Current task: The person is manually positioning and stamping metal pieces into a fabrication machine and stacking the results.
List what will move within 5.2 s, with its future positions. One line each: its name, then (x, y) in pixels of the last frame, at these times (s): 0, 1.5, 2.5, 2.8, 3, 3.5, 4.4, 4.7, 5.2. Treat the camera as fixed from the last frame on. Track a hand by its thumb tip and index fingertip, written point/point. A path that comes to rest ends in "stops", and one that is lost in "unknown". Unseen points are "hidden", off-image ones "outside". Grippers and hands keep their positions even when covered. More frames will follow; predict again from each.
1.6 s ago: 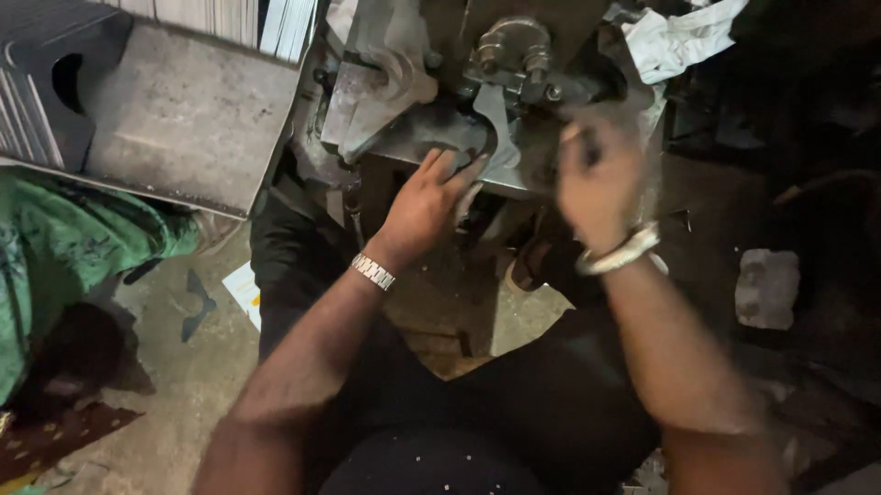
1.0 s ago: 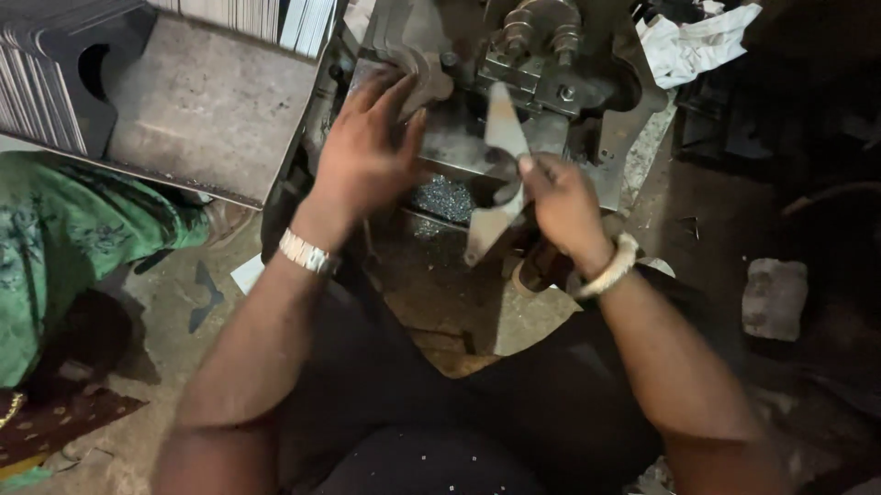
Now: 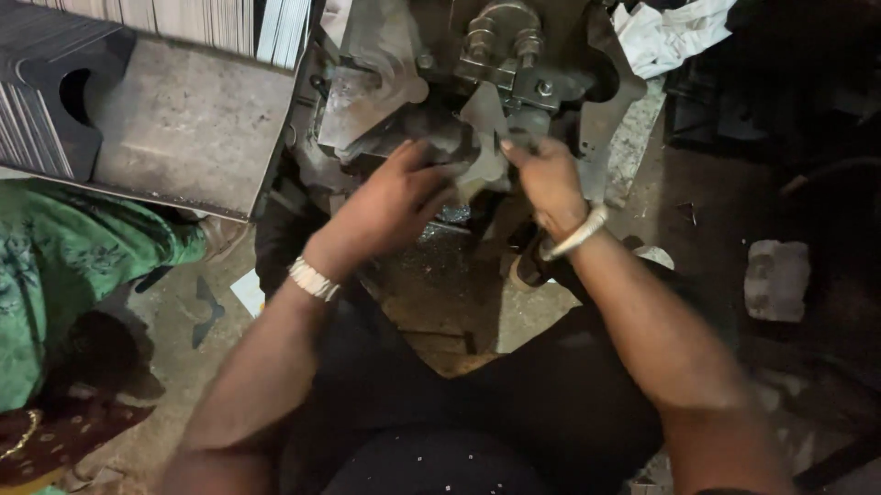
notched flat metal plate: (509, 148) (630, 93) (630, 93) (630, 93) hidden hidden hidden hidden hidden
notched flat metal plate: (486, 154) (483, 183) (502, 139) (560, 169) (639, 114) (631, 98) stops
notched flat metal plate: (405, 88) (405, 88) (445, 116) (495, 145) (498, 137) (499, 137) (505, 144) (500, 141) (511, 149)
notched flat metal plate: hidden hidden hidden (409, 82) (409, 82) (409, 82) (409, 82) (405, 72) (483, 148)
left hand: (453, 198)/(459, 172) (446, 175)/(447, 132) (411, 151)/(423, 116) (466, 190)/(481, 154) (466, 189)/(483, 148) (469, 189)/(484, 147) (382, 121)/(383, 83) (376, 116)/(384, 83) (447, 194)/(453, 165)
right hand: (505, 141)/(508, 137) (497, 203)/(488, 181) (510, 119)/(500, 121) (567, 155)/(568, 152) (658, 100)/(661, 94) (650, 77)/(660, 57) (509, 129)/(496, 137) (503, 119)/(498, 130) (507, 133)/(497, 135)

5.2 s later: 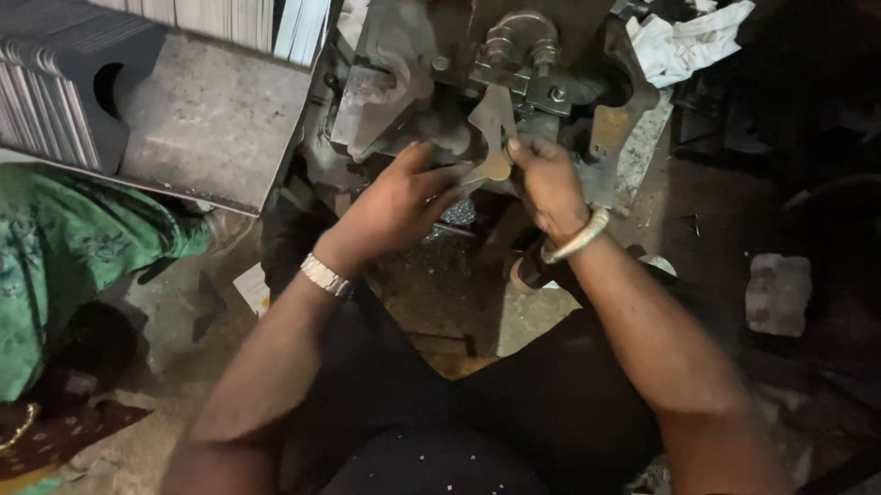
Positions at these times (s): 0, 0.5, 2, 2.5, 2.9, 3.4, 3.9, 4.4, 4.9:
notched flat metal plate: (518, 154) (647, 101) (637, 91) (637, 91) (637, 91) hidden hidden hidden hidden
notched flat metal plate: (493, 154) (504, 139) (507, 142) (502, 143) (573, 158) (628, 92) stops
notched flat metal plate: (409, 87) (409, 87) (409, 87) (416, 102) (498, 132) (506, 136) (501, 135) (499, 162) (501, 146)
left hand: (454, 199)/(461, 171) (471, 191)/(483, 153) (388, 139)/(394, 100) (406, 137)/(405, 100) (465, 185)/(483, 150) (477, 188)/(492, 149) (476, 195)/(486, 156) (399, 115)/(385, 75) (377, 130)/(387, 90)
right hand: (514, 138)/(504, 140) (660, 87)/(662, 81) (512, 128)/(506, 141) (508, 128)/(501, 139) (577, 149)/(573, 149) (632, 71)/(640, 66) (511, 173)/(503, 137) (495, 144)/(493, 162) (505, 127)/(491, 135)

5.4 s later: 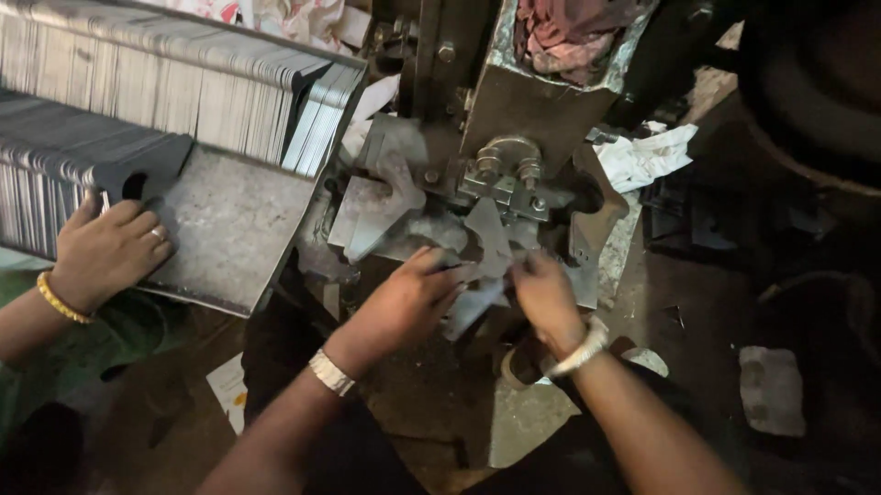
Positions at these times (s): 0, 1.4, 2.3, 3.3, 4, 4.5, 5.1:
notched flat metal plate: (512, 275) (611, 205) (611, 205) (611, 205) hidden hidden hidden
notched flat metal plate: (490, 256) (470, 269) (488, 270) (500, 242) (626, 221) (621, 216) (614, 208)
notched flat metal plate: (405, 197) (405, 197) (405, 197) (468, 246) (497, 239) (497, 255) (518, 257)
left hand: (459, 294)/(473, 268) (457, 293)/(459, 258) (388, 224)/(393, 194) (435, 287)/(450, 253) (478, 290)/(487, 259) (474, 294)/(484, 260) (406, 239)/(400, 198)
right hand: (512, 259)/(500, 256) (483, 295)/(473, 271) (491, 251)/(479, 257) (501, 227)/(493, 228) (629, 191)/(637, 190) (575, 235)/(577, 218) (511, 267)/(508, 267)

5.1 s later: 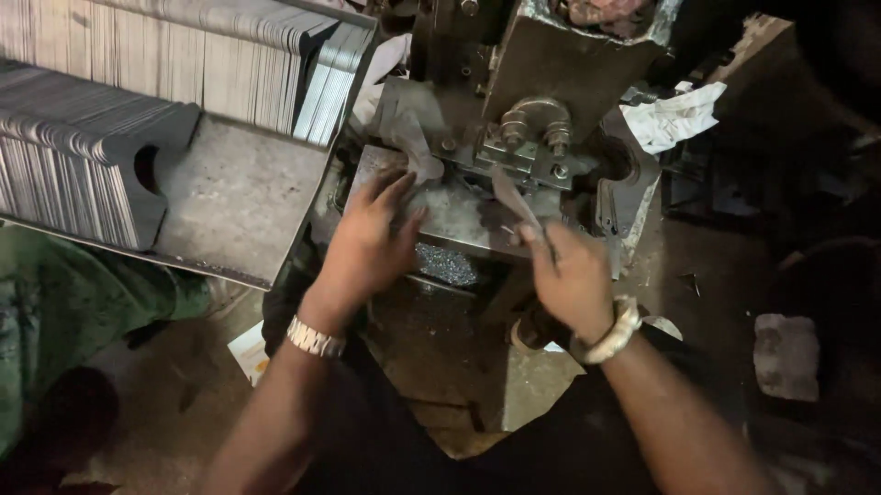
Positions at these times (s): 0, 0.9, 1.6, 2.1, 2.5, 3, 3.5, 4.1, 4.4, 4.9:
notched flat metal plate: (537, 231) (513, 266) (573, 276) (537, 270) (508, 243) (508, 237) (519, 242) (610, 196) hidden hidden
stack of punched metal plates: (633, 186) (633, 186) (633, 186) (633, 186) (633, 186) (633, 186) (633, 186) (633, 186) (633, 186) (522, 194)
left hand: (418, 214)/(410, 169) (396, 211)/(398, 184) (389, 198)/(383, 163) (393, 190)/(390, 154) (396, 209)/(397, 167) (401, 213)/(405, 165) (406, 212)/(406, 175) (416, 212)/(414, 176) (502, 238)/(511, 208) (513, 203)/(531, 152)
right hand: (529, 242)/(526, 241) (510, 254)/(504, 262) (563, 257)/(564, 268) (536, 254)/(531, 261) (513, 220)/(498, 226) (513, 213)/(499, 223) (531, 225)/(519, 229) (629, 184)/(634, 183) (637, 198)/(641, 187) (521, 163)/(512, 180)

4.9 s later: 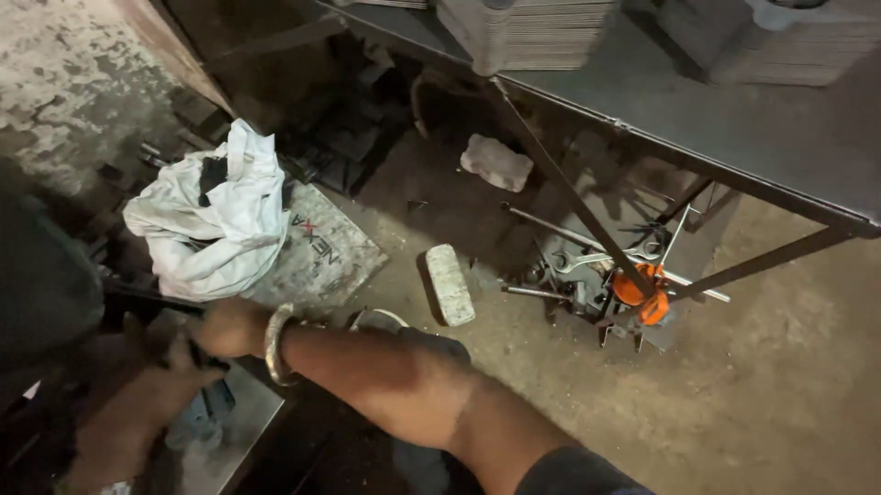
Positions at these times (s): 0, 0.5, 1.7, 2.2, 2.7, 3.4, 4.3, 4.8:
stack of punched metal plates: (195, 378) (199, 387) (235, 360) (212, 380) (202, 406) (206, 396) (218, 331) (219, 368)
left hand: (219, 367)/(173, 325) (203, 404)/(199, 403) (249, 376)/(227, 342) (213, 366)/(188, 354) (207, 372)/(186, 347) (219, 357)/(185, 340) (229, 304)/(176, 269) (244, 326)/(208, 290)
right hand: (185, 334)/(211, 334) (174, 320)/(194, 324) (218, 304)/(197, 289) (200, 315)/(202, 306) (217, 338)/(201, 324) (216, 377)/(184, 330) unknown

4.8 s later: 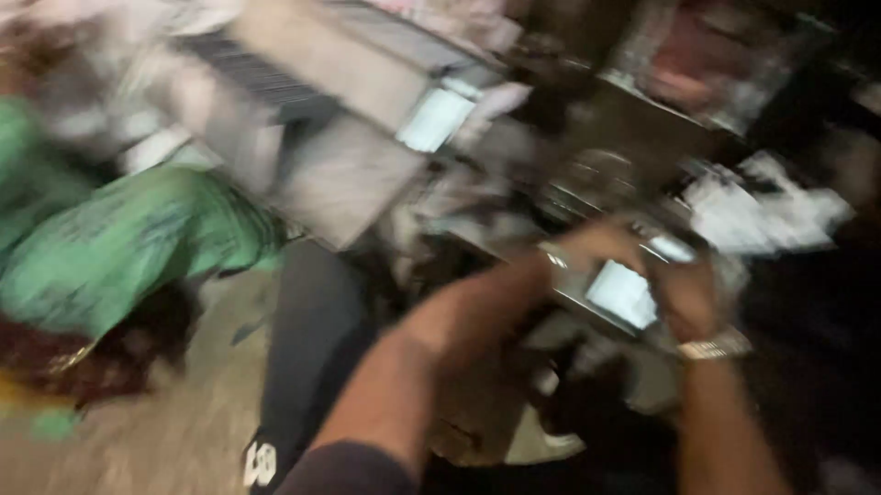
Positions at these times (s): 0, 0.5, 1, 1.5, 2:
stack of punched metal plates: (639, 272) (630, 251) (617, 233) (626, 252) (640, 281)
left hand: (659, 283)/(677, 247) (610, 203)/(619, 211) (521, 312)/(511, 328) (486, 359)/(501, 350) (497, 367)/(495, 366)
right hand: (646, 255)/(665, 235) (622, 218)/(666, 224) (595, 214)/(644, 236) (609, 227)/(667, 243) (616, 245)/(659, 265)

